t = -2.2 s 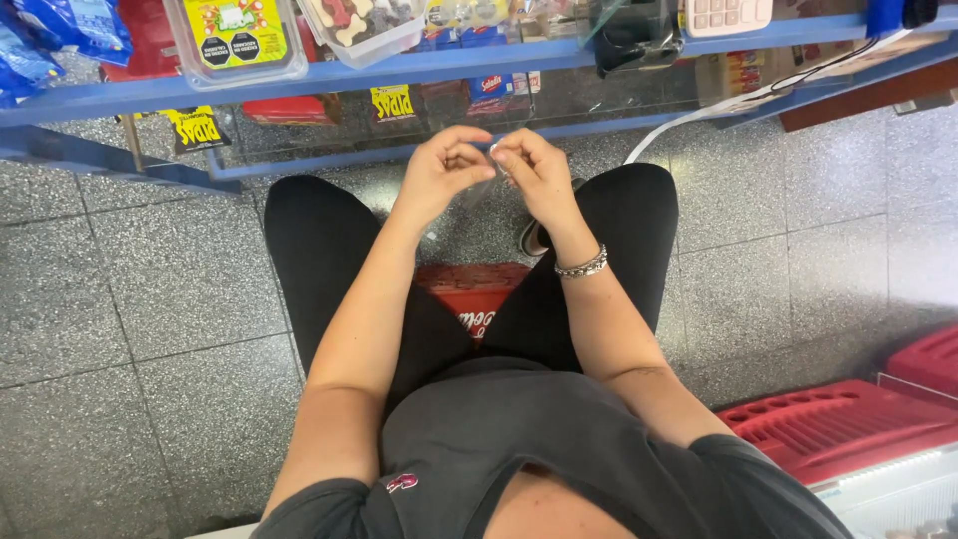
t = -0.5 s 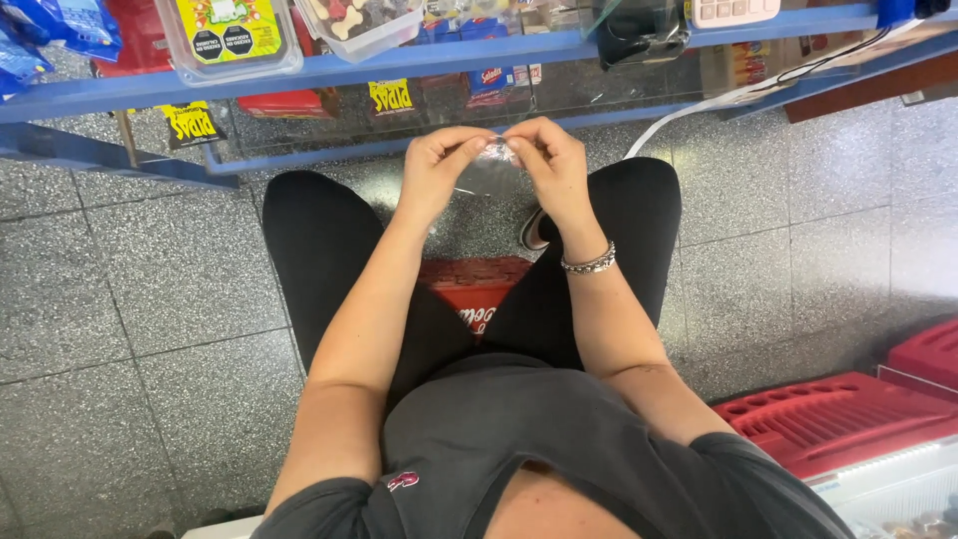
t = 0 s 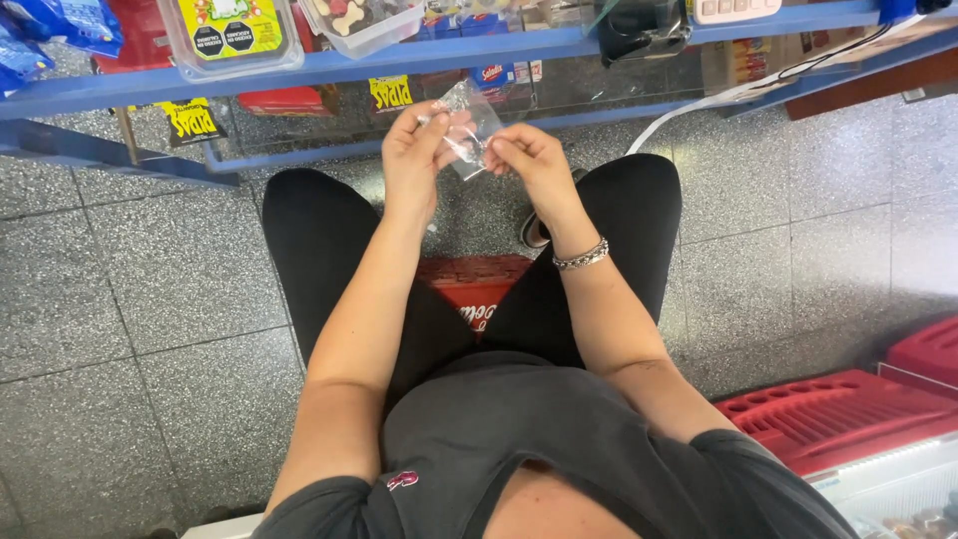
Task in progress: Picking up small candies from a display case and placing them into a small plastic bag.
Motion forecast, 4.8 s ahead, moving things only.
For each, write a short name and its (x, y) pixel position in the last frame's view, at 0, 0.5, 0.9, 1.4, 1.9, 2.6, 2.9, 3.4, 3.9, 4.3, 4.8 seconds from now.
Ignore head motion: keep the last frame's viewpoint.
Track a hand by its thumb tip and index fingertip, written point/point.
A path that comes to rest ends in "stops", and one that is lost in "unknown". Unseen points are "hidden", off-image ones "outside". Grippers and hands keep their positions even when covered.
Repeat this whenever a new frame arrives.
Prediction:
small clear plastic bag: (467, 130) (480, 122) (480, 133) (490, 144) (493, 146) (502, 131) (502, 128) (519, 133) (525, 164) (525, 165) (510, 146)
left hand: (444, 115)/(444, 106) (468, 131)/(455, 102) (478, 141)/(473, 117) (503, 157)/(496, 148) (487, 151)/(484, 149) (476, 144)/(485, 130) (477, 150)/(495, 144) (503, 165)/(496, 171) (515, 184)/(513, 187) (508, 183)/(497, 191) (505, 177)/(496, 188)
right hand: (496, 143)/(490, 140) (502, 140)/(505, 150) (484, 150)/(491, 145) (487, 157)/(504, 164) (494, 154)/(502, 150) (501, 145)/(513, 135) (504, 147)/(517, 139) (526, 157)/(530, 143) (528, 168)/(532, 163) (534, 154)/(539, 155) (529, 151)/(537, 153)

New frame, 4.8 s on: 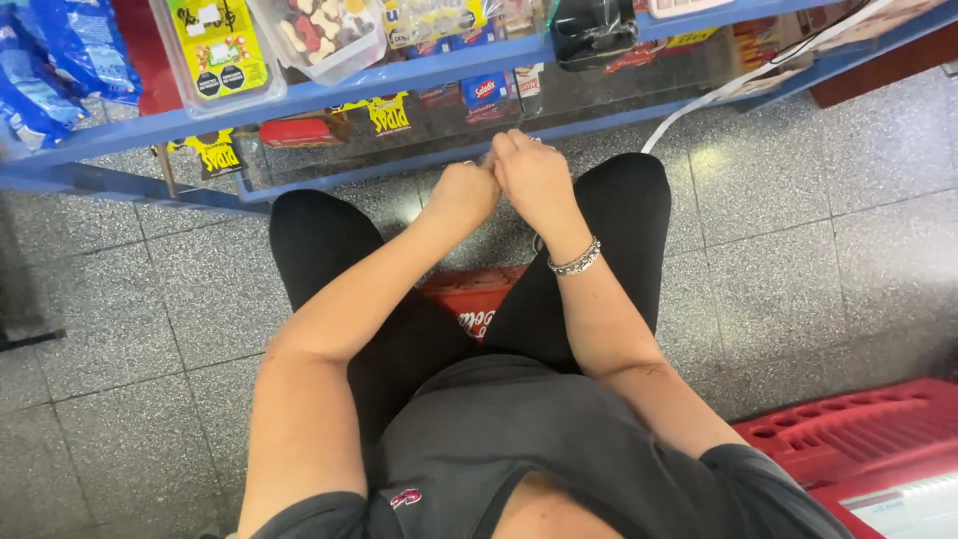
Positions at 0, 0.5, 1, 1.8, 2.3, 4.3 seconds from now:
left hand: (488, 187)/(481, 198) (489, 167)/(502, 151) (483, 178)/(482, 176) (466, 174)/(491, 171) (473, 170)/(483, 164) (398, 58)/(389, 54)
right hand: (500, 160)/(507, 161) (534, 116)/(516, 131) (500, 154)/(501, 150) (493, 149)/(487, 157) (483, 149)/(476, 154) (495, 137)/(500, 143)

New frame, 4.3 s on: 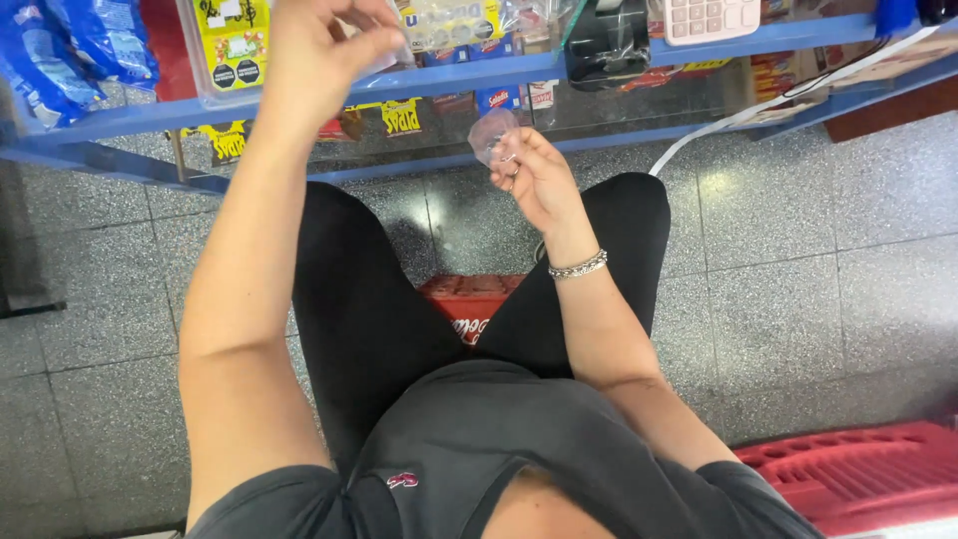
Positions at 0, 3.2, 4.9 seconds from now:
left hand: (417, 50)/(409, 46) (365, 46)/(368, 53) unknown

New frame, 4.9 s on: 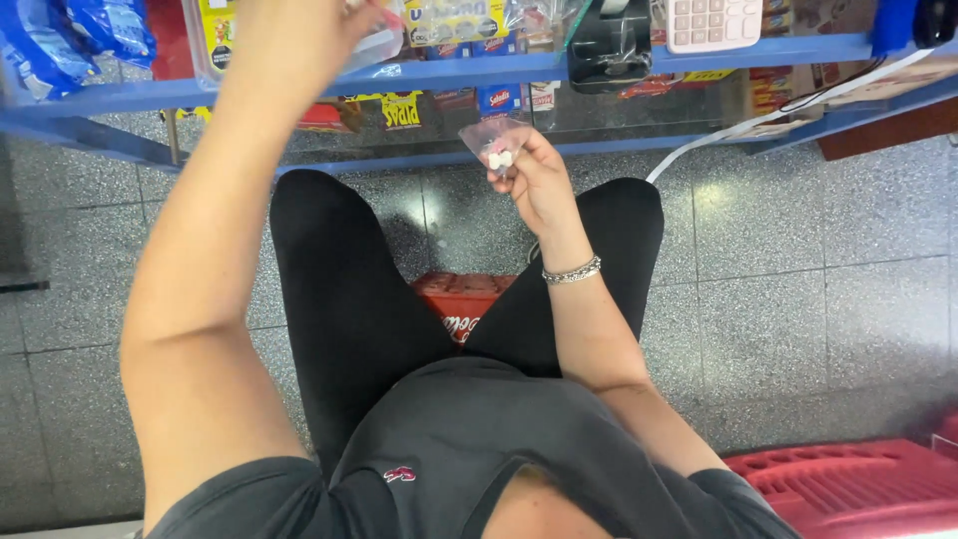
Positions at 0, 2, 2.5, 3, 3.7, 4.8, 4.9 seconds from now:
small clear plastic bag: (493, 145) (494, 142) (492, 149) (499, 125) (475, 150) (467, 157) (469, 157)
white bone-shaped candy: (500, 159) (495, 159) (493, 166) (502, 150) (455, 164) hidden hidden
pink gummy candy: hidden (504, 150) (496, 155) (505, 139) (466, 156) (470, 171) (471, 170)
white bone-shaped candy: hidden hidden (484, 124) (500, 124) (479, 155) (473, 163) (473, 163)
right hand: (506, 146)/(505, 146) (502, 145)/(503, 144) (498, 147)/(498, 148) (520, 135)/(518, 135) (481, 160)/(488, 148) (484, 152)/(484, 145) (484, 152)/(486, 146)

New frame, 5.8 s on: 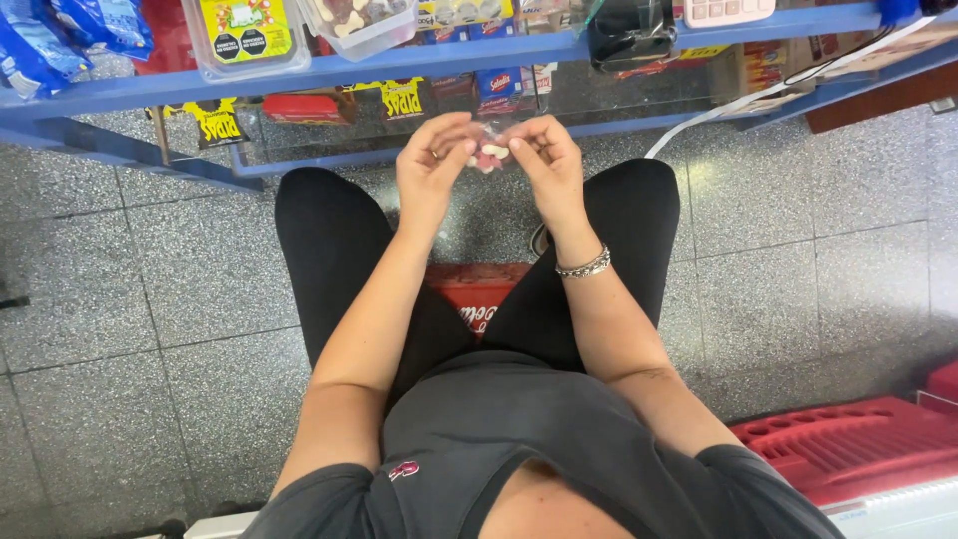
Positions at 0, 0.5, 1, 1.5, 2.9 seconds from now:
white bone-shaped candy: (495, 151) (500, 145) (497, 152) (506, 160) (514, 161)
left hand: (477, 142)/(472, 119) (477, 142)/(472, 129) (481, 139)/(482, 133) (447, 128)/(454, 119) (481, 147)/(485, 133)

